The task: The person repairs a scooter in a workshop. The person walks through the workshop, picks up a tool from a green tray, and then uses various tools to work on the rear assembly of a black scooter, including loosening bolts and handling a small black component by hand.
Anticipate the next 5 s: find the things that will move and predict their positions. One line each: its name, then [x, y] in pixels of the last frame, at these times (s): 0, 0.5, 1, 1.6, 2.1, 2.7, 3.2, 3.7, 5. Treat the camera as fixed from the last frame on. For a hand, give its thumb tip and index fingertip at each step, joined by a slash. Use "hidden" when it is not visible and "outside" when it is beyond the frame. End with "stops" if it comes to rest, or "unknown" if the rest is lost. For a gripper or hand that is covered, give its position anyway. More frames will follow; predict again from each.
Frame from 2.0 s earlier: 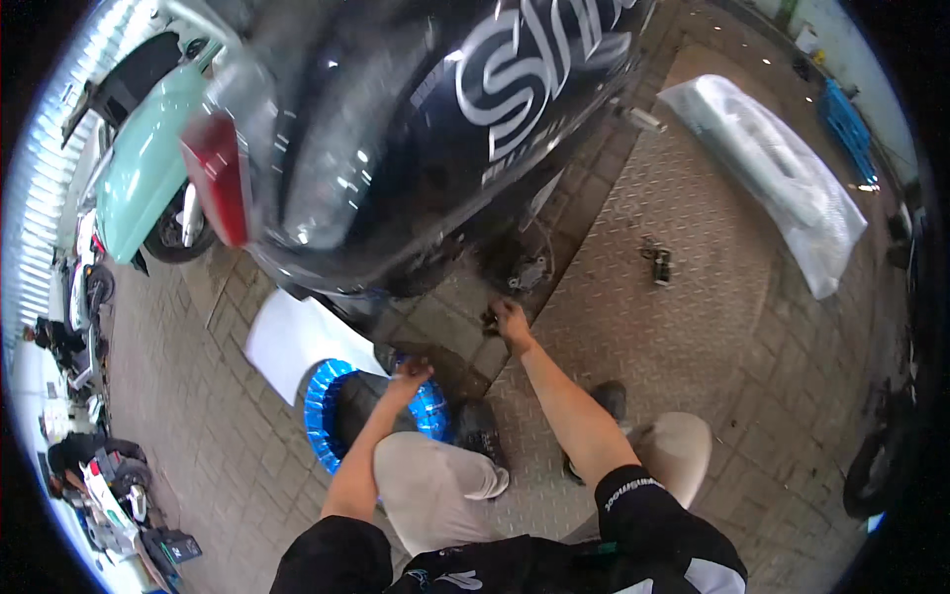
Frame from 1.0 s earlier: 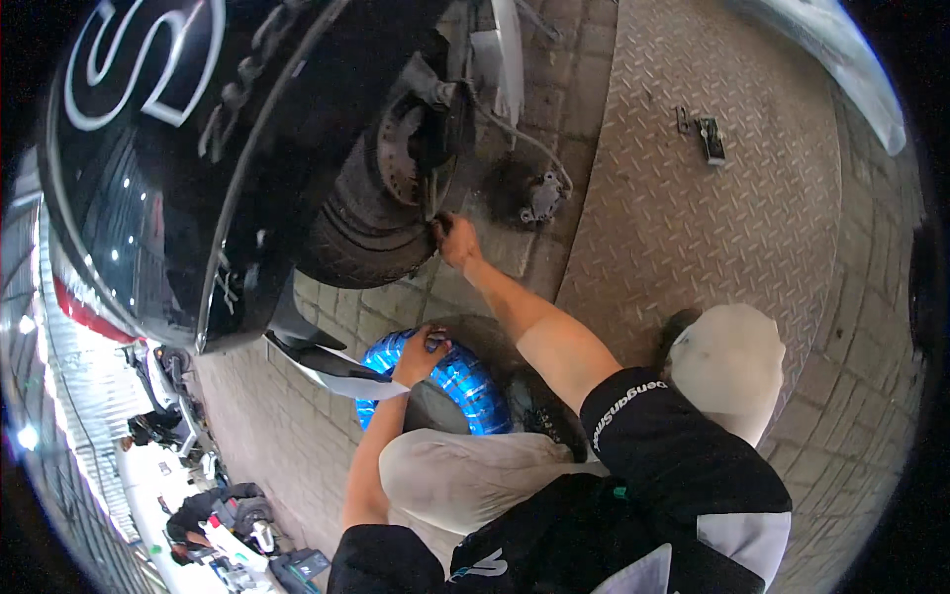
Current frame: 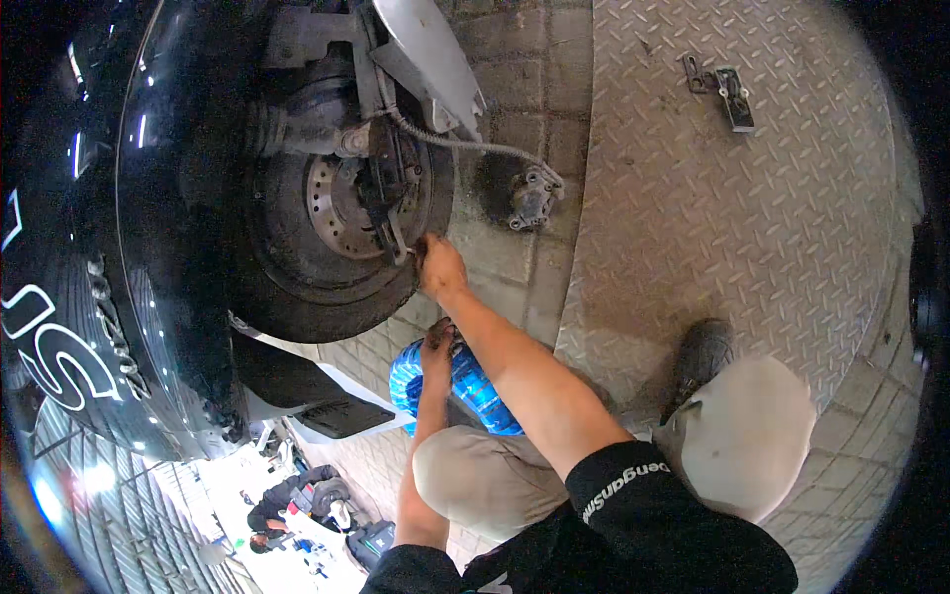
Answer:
black scooter rear wheel: [341, 211] [341, 211] [341, 211] [341, 211] [341, 208] [342, 208] [332, 214] [339, 225] [355, 242]
small dark hand tool: [419, 249] [414, 255] [419, 248] [425, 240] [423, 239] [427, 235] [416, 259] [395, 276] [424, 273]
left hand: [450, 330]/[450, 321] [446, 324]/[443, 313] [423, 323]/[399, 317] [405, 318]/[371, 319] [389, 312]/[358, 321] [388, 309]/[358, 323] [365, 316]/[332, 328] [372, 317]/[337, 325] [382, 299]/[341, 317]
right hand: [421, 256]/[423, 245] [416, 261]/[419, 252] [423, 253]/[424, 242] [422, 244]/[423, 238] [424, 246]/[428, 235] [427, 249]/[430, 235] [411, 263]/[419, 244] [377, 286]/[385, 273] [418, 278]/[417, 269]

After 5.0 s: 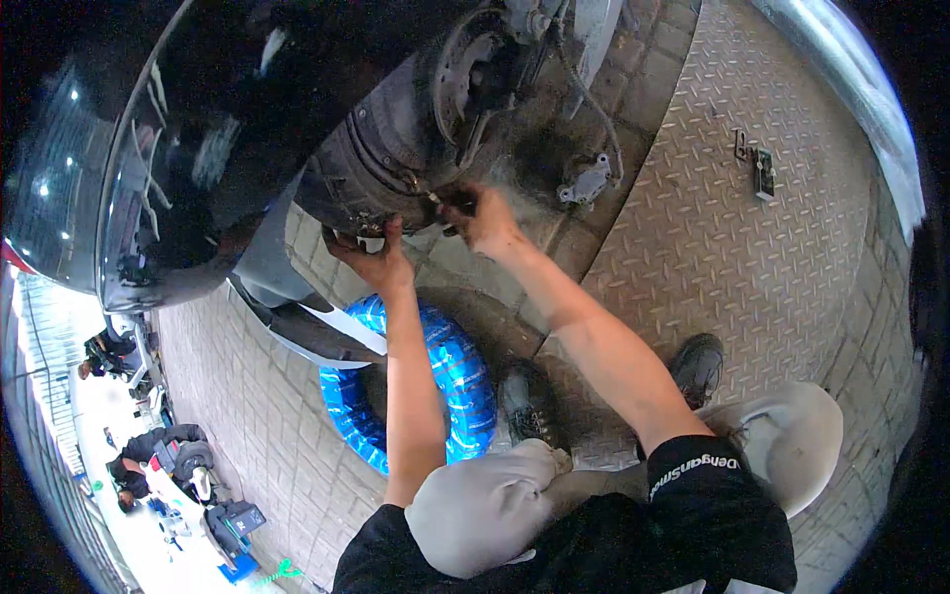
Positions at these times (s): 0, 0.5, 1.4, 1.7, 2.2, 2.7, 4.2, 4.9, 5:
black scooter rear wheel: [408, 134] [405, 131] [402, 195] stops
small dark hand tool: [450, 208] [437, 213] [418, 214] [396, 212] [392, 193] [378, 221] hidden hidden hidden
left hand: [399, 214]/[325, 224] [398, 214]/[323, 227] [394, 383]/[388, 373] [278, 496]/[277, 476] [606, 330]/[601, 238] [599, 274]/[592, 211] [624, 269]/[604, 200] [623, 263]/[607, 189] [622, 263]/[606, 190]
right hand: [443, 210]/[442, 201] [430, 210]/[430, 201] [404, 210]/[403, 203] [391, 217]/[395, 209] [391, 204]/[397, 193] [378, 227]/[386, 224] [434, 216]/[435, 212] [431, 204]/[438, 202] [430, 204]/[437, 202]

